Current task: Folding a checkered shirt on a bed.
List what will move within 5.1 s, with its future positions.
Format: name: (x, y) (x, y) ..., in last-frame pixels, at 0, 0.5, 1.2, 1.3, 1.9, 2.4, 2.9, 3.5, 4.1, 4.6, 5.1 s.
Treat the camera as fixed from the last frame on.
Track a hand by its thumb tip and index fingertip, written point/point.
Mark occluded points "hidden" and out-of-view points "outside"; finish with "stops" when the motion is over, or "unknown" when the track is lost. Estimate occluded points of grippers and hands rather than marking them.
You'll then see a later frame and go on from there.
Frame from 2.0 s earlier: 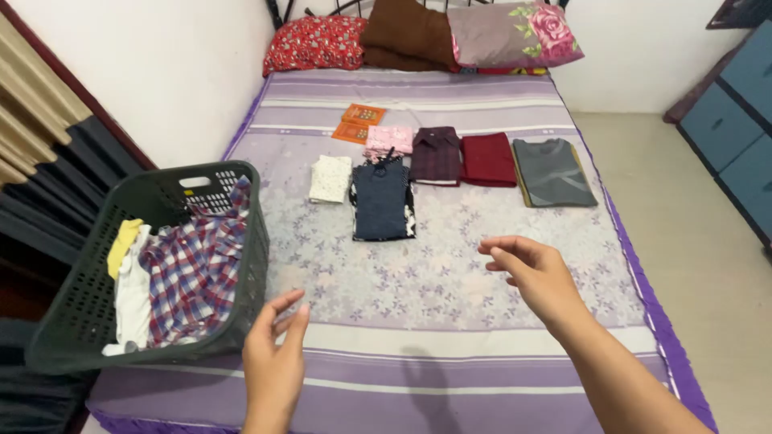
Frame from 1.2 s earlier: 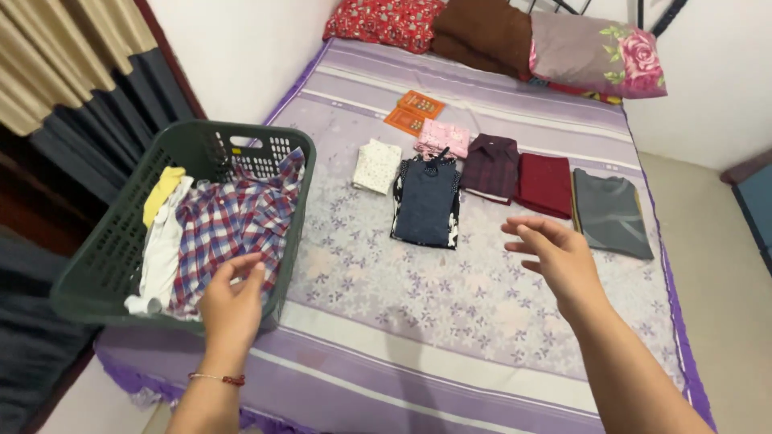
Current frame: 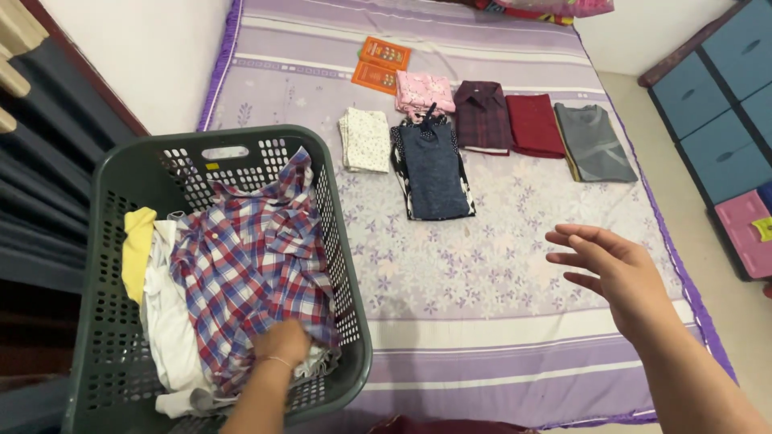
red, blue and white checkered shirt: (253, 275) (336, 210) (549, 251) (689, 238) (690, 180) (649, 188) (639, 173) (591, 175) (575, 208) (641, 166) (553, 280)
left hand: (301, 336)/(297, 337) (481, 213)/(481, 206) (648, 256)/(649, 242) (689, 228)/(693, 218) (672, 151)/(679, 141) (624, 96)/(605, 93) (565, 119)/(557, 109) (480, 129)/(478, 125) (459, 145)/(451, 118) (564, 126)/(588, 87) (515, 335)/(522, 334)
right hand: (577, 240)/(560, 231) (529, 207)/(469, 236) (742, 198)/(715, 199) outside/(764, 196) outside (752, 135)/(747, 133) outside/(764, 114) (749, 159)/(752, 144) (723, 157)/(722, 141) outside (640, 277)/(636, 285)

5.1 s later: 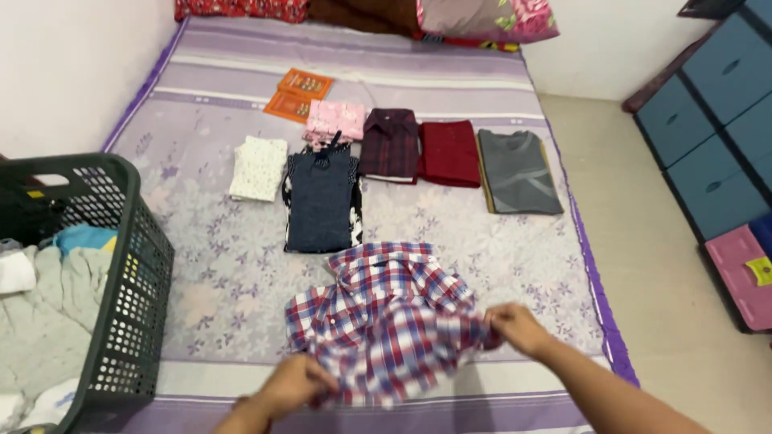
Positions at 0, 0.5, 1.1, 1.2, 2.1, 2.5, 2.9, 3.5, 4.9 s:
red, blue and white checkered shirt: (388, 323) (387, 333) (375, 310) (373, 308) (378, 310) (387, 306) (388, 307) (380, 307) (376, 311)
left hand: (323, 390)/(334, 389) (350, 373)/(354, 362) (356, 288)/(335, 277) (358, 285)/(338, 276) (368, 288)/(370, 265) (370, 289)/(371, 261) (371, 290)/(373, 271) (371, 290)/(371, 269) (366, 293)/(363, 290)
right hand: (493, 322)/(489, 332) (455, 338)/(448, 333) (379, 276)/(379, 255) (379, 278)/(379, 257) (387, 286)/(383, 275) (431, 291)/(443, 280) (442, 287)/(452, 283) (389, 294)/(397, 291) (389, 300)/(395, 297)

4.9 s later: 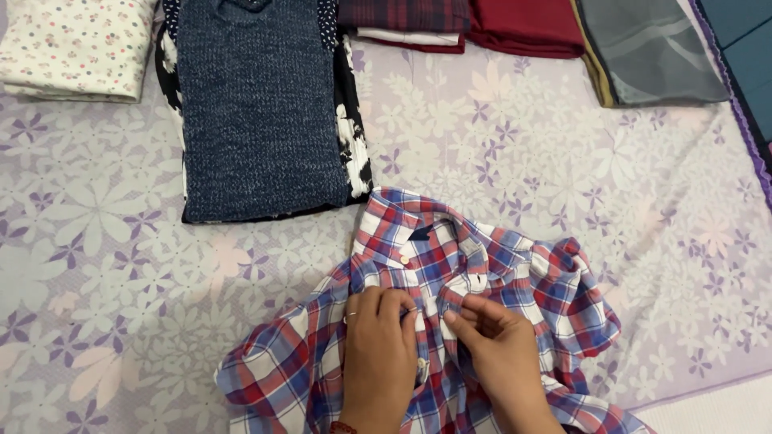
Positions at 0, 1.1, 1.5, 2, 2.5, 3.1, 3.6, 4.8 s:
red, blue and white checkered shirt: (432, 350) (435, 318) (410, 316) hidden hidden hidden hidden hidden
left hand: (413, 316)/(404, 309) (434, 325)/(430, 315) (495, 317)/(487, 302) unknown
right hand: (451, 316)/(457, 305) (451, 331)/(465, 298) (516, 319)/(523, 271) unknown

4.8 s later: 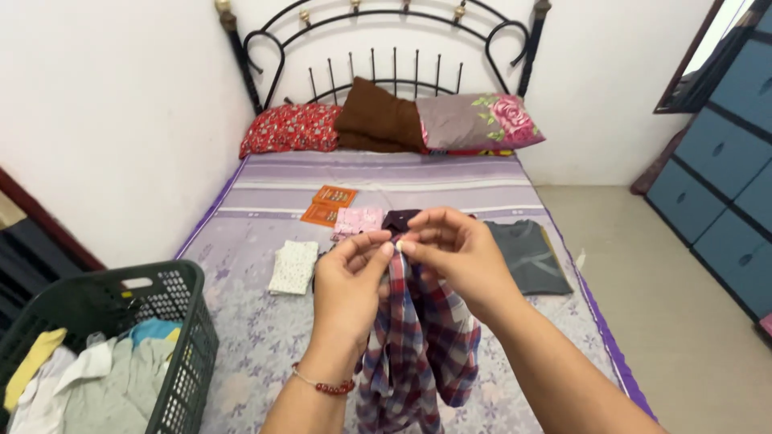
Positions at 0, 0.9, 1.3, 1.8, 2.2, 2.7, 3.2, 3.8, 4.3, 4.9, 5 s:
red, blue and white checkered shirt: (416, 338) (414, 311) (400, 322) (390, 320) (397, 324) (398, 330) (411, 341) (408, 354) (414, 370) (419, 382) (418, 382)
left hand: (387, 245)/(389, 239) (380, 234)/(380, 229) (378, 230)/(381, 225) (366, 232)/(366, 225) (383, 238)/(391, 236) (365, 270)/(377, 283) (402, 293)/(390, 287) (405, 296)/(400, 299) (421, 318)/(412, 317) (439, 334)/(426, 328) (438, 334)/(429, 328)
right hand: (408, 246)/(413, 228) (437, 266)/(436, 257) (419, 265)/(414, 247) (395, 278)/(397, 263) (397, 293)/(404, 278) (411, 293)/(414, 290) (428, 287)/(426, 281) (436, 297)/(434, 293) (436, 299)/(435, 304) (435, 302)/(436, 313) (435, 305)/(437, 316)

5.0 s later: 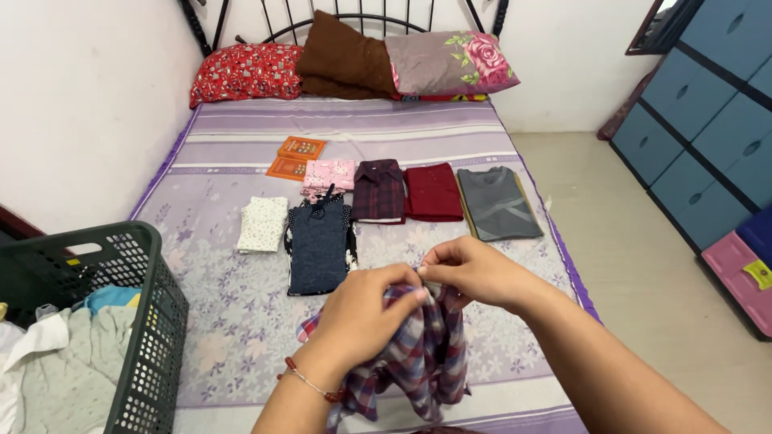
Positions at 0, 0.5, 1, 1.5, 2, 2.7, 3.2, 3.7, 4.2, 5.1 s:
red, blue and white checkered shirt: (408, 352) (410, 341) (409, 341) (408, 339) (409, 345) (401, 339) (411, 339) (394, 323) (342, 334) (318, 343)
left hand: (429, 303)/(418, 296) (414, 276)/(409, 272) (422, 279)/(416, 279) (410, 273)/(406, 281) (407, 276)/(404, 285) (406, 268)/(401, 261) (404, 260)/(398, 258) (374, 242)/(374, 235) (343, 271)/(330, 227) (298, 244)/(304, 252)
right hand: (423, 270)/(425, 281) (422, 264)/(420, 272) (419, 263)/(418, 269) (421, 263)/(417, 271) (420, 277)/(423, 271) (426, 267)/(419, 253) (425, 271)/(422, 257) (423, 270)/(419, 256) (364, 290)/(363, 272) (320, 251)/(312, 251)

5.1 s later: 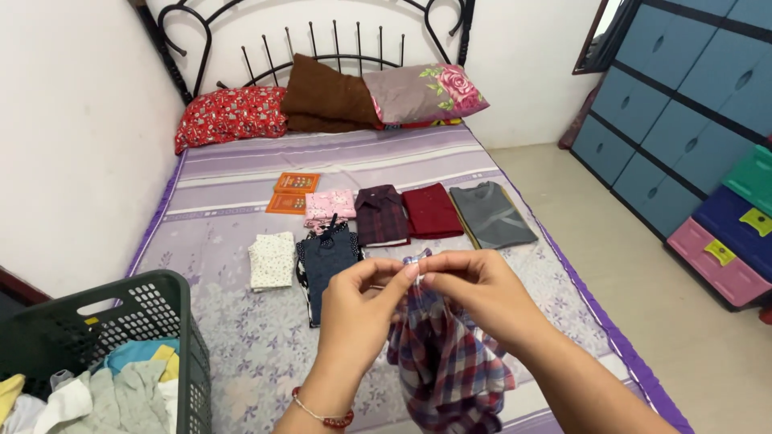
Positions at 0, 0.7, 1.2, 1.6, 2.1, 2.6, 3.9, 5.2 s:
red, blue and white checkered shirt: (444, 356) (401, 337) (425, 347) (404, 358) (413, 364) (409, 365) (406, 370) (400, 347)
left hand: (413, 270)/(410, 277) (374, 261)/(375, 263) (386, 267)/(386, 269) (391, 269)/(392, 272) (392, 277)/(393, 282) (396, 277)/(393, 280) (393, 286)/(394, 285) (375, 273)/(382, 275)
right hand: (428, 274)/(415, 276) (436, 267)/(427, 252) (404, 268)/(415, 258) (404, 276)/(409, 268) (406, 286)/(408, 272) (405, 283)/(409, 267) (405, 296)/(414, 278) (404, 308)/(415, 294)

